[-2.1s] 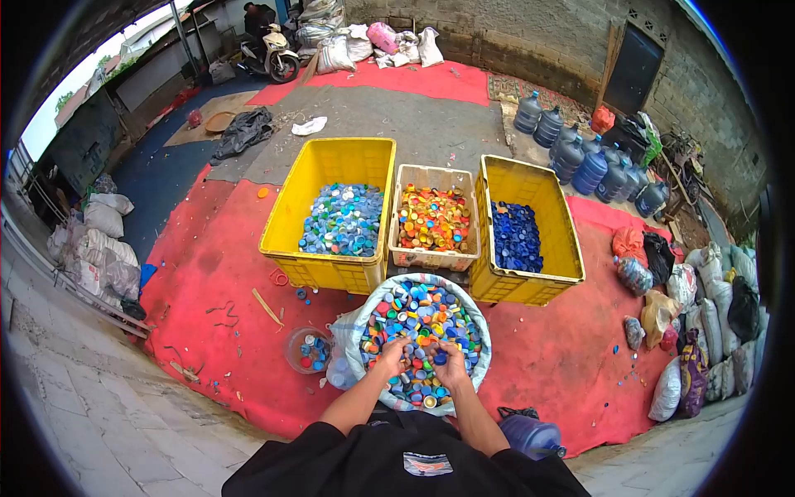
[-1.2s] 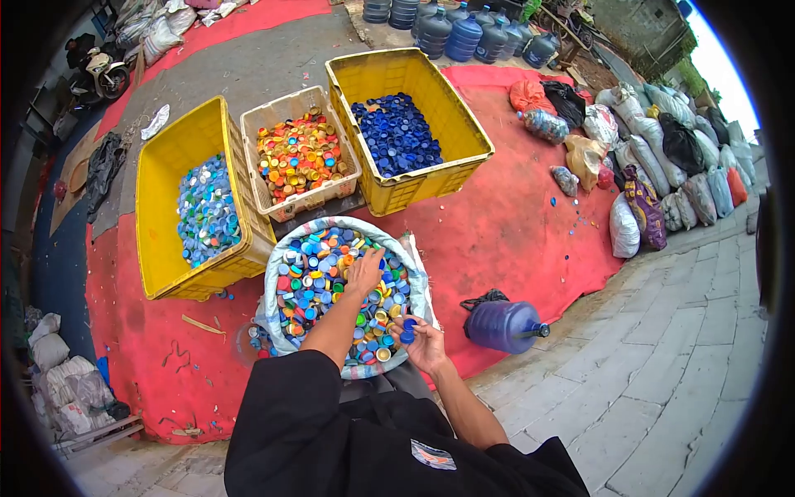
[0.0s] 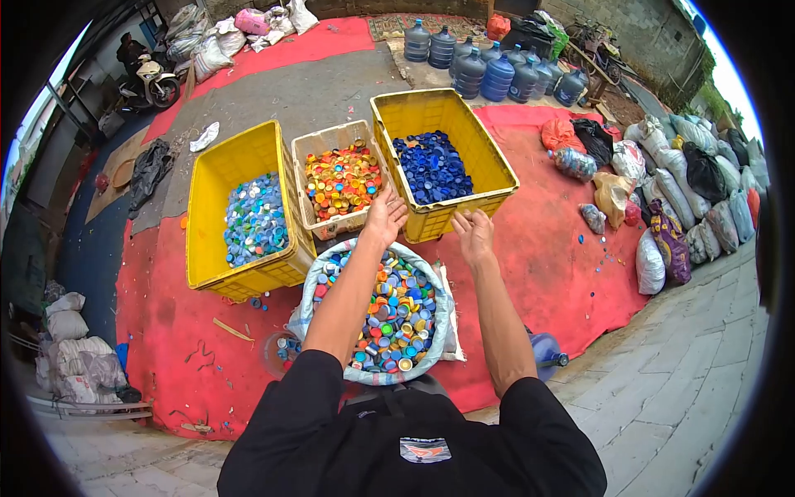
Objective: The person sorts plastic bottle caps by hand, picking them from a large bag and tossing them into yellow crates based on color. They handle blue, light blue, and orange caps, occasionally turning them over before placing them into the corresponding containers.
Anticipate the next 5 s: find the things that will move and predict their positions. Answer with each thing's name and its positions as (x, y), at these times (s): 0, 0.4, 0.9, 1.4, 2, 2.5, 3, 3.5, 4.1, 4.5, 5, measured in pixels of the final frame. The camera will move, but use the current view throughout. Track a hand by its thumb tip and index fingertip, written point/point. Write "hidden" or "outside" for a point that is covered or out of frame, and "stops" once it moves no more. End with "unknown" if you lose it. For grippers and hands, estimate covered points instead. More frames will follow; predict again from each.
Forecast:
bunch of light blue bottle caps: hidden hidden hidden hidden hidden (339, 342) hidden hidden (325, 345) (324, 351) (313, 344)
bunch of light blue bottle caps: hidden hidden hidden hidden hidden hidden hidden hidden (362, 320) (363, 328) (343, 323)
left hand: (386, 182)/(397, 194) (323, 322)/(334, 333) (331, 367)/(338, 368) (329, 353)/(335, 354) (354, 319)/(357, 318) (339, 324)/(340, 332) (364, 321)/(347, 318) (344, 323)/(346, 325) (319, 340)/(327, 341) (317, 336)/(323, 335) (304, 334)/(313, 331)
right hand: (473, 212)/(469, 207) (411, 317)/(418, 329) (356, 313)/(352, 292) (352, 309)/(353, 289) (358, 327)/(362, 313) (402, 321)/(399, 323) (396, 335)/(396, 332) (381, 333)/(379, 321) (366, 324)/(362, 312) (361, 317)/(354, 320) (345, 312)/(333, 314)

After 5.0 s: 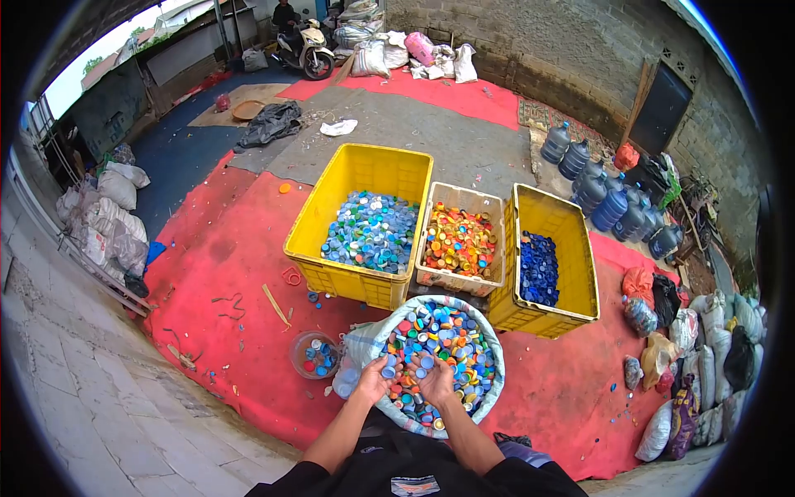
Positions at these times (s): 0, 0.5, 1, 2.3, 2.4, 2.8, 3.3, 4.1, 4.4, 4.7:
bunch of light blue bottle caps: (388, 369) (364, 234) hidden hidden hidden hidden hidden hidden hidden hidden
bunch of light blue bottle caps: (426, 365) (399, 242) hidden hidden hidden hidden hidden hidden hidden hidden
bunch of light blue bottle caps: hidden hidden hidden hidden hidden hidden (441, 376) (471, 392) (476, 403) (482, 406)
left hand: (386, 356)/(393, 358) (347, 226)/(360, 242) (379, 320)/(387, 324) (401, 390)/(402, 387) (402, 385)/(403, 383) (432, 371)/(432, 373) (433, 373)/(436, 371) (432, 361)/(426, 353) (439, 337)/(443, 324) (441, 335)/(451, 330)
right hand: (435, 357)/(421, 354) (412, 250)/(402, 247) (433, 338)/(433, 332) (458, 357)/(462, 345) (457, 358)/(468, 343) (442, 378)/(452, 360) (438, 382)/(447, 363) (480, 381)/(472, 388) (481, 392)/(477, 397) (487, 395)/(483, 399)

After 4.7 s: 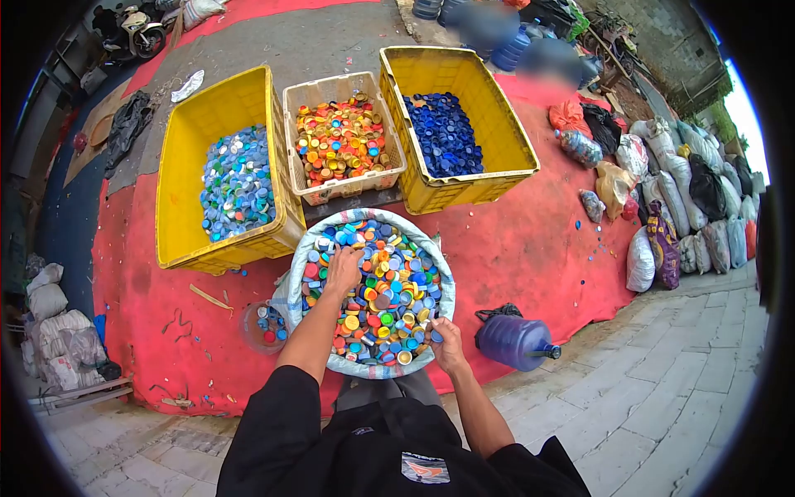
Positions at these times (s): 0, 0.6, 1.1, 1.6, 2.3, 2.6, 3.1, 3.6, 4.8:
bunch of light blue bottle caps: (436, 335) hidden hidden hidden (413, 327) (389, 327) (351, 332) (233, 233) hidden
bunch of light blue bottle caps: hidden (342, 306) (328, 348) (329, 340) (332, 329) (333, 324) (308, 338) (211, 235) hidden
left hand: (353, 264)/(362, 252) (334, 303)/(342, 298) (322, 325)/(326, 331) (342, 300)/(338, 297) (352, 280)/(346, 282) (326, 309)/(337, 308) (299, 327)/(310, 322) (176, 239)/(210, 226) (332, 343)/(337, 342)
right hand: (435, 320)/(433, 326) (417, 274)/(422, 258) (414, 273)/(413, 258) (423, 284)/(425, 282) (417, 328)/(410, 318) (394, 327)/(385, 316) (355, 331)/(341, 318) (254, 229)/(243, 218) (405, 305)/(406, 295)

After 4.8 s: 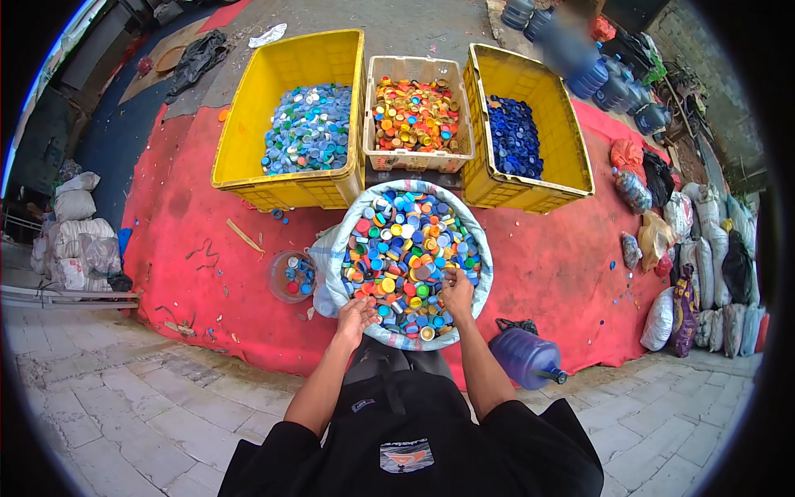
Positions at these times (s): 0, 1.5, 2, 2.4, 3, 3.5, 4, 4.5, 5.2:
white bottle cap: hidden hidden (393, 296) (372, 308) (381, 309) (378, 302) (376, 296) stops
bunch of light blue bottle caps: hidden (467, 320) (462, 315) (458, 312) (453, 307) (462, 314) (470, 320) (478, 327) hidden
left hand: (366, 298)/(370, 298) (396, 313)/(399, 293) (391, 293)/(392, 286) (365, 286)/(376, 296) (375, 289)/(388, 295) (391, 294)/(393, 294) (424, 303)/(426, 285) (438, 299)/(446, 293) (419, 294)/(420, 286)
right hand: (445, 281)/(448, 272) (478, 312)/(469, 306) (451, 303)/(456, 297) (433, 308)/(441, 294) (454, 283)/(446, 284) (441, 314)/(447, 304) (453, 310)/(459, 299) (481, 321)/(478, 311) (471, 282)/(471, 290)

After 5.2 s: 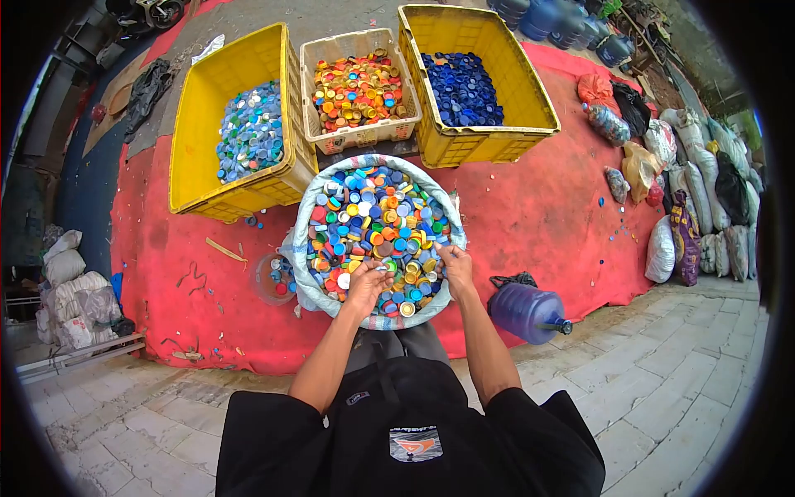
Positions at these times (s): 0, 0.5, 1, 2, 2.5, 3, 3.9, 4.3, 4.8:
bunch of light blue bottle caps: hidden hidden (371, 267) (311, 237) hidden hidden hidden hidden hidden
bunch of light blue bottle caps: hidden (356, 279) (346, 282) (268, 238) hidden hidden hidden hidden hidden
turquoise bottle cap: hidden hidden hidden hidden hidden hidden hidden (344, 276) (337, 294)
left hand: (382, 272)/(382, 263) (347, 272)/(360, 268) (338, 259)/(346, 256) (261, 234)/(264, 230) (245, 237)/(259, 248) (332, 280)/(334, 281) (343, 256)/(338, 237) (346, 261)/(353, 257) (337, 272)/(347, 275)
right hand: (437, 248)/(439, 256) (421, 217)/(431, 206) (354, 277)/(357, 253) (313, 220)/(304, 223) (338, 216)/(338, 211) (415, 273)/(418, 293) (406, 292)/(411, 288) (363, 284)/(369, 259) (363, 280)/(362, 261)

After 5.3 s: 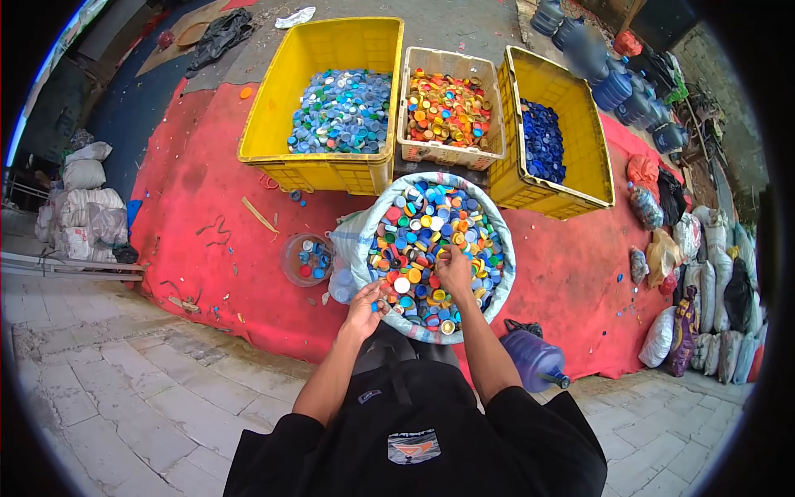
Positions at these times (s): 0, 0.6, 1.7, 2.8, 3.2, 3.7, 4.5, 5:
turquoise bottle cap: (374, 307) (351, 306) hidden hidden hidden hidden hidden hidden
bunch of blue bottle caps: hidden hidden hidden (483, 293) (491, 313) hidden hidden (482, 263)
bunch of light blue bottle caps: hidden hidden hidden hidden hidden (415, 244) (389, 298) (404, 296)
left hand: (378, 285)/(384, 282) (341, 285)/(354, 285) (384, 261)/(383, 262) (409, 255)/(405, 246) (404, 246)/(404, 238) (413, 239)/(412, 235) (397, 275)/(400, 274) (417, 273)/(420, 273)
right hand: (439, 263)/(444, 250) (406, 224)/(411, 207) (424, 244)/(432, 217) (492, 287)/(484, 282) (493, 298)/(492, 298) (469, 278)/(478, 259) (468, 267)/(469, 254) (478, 256)/(477, 247)

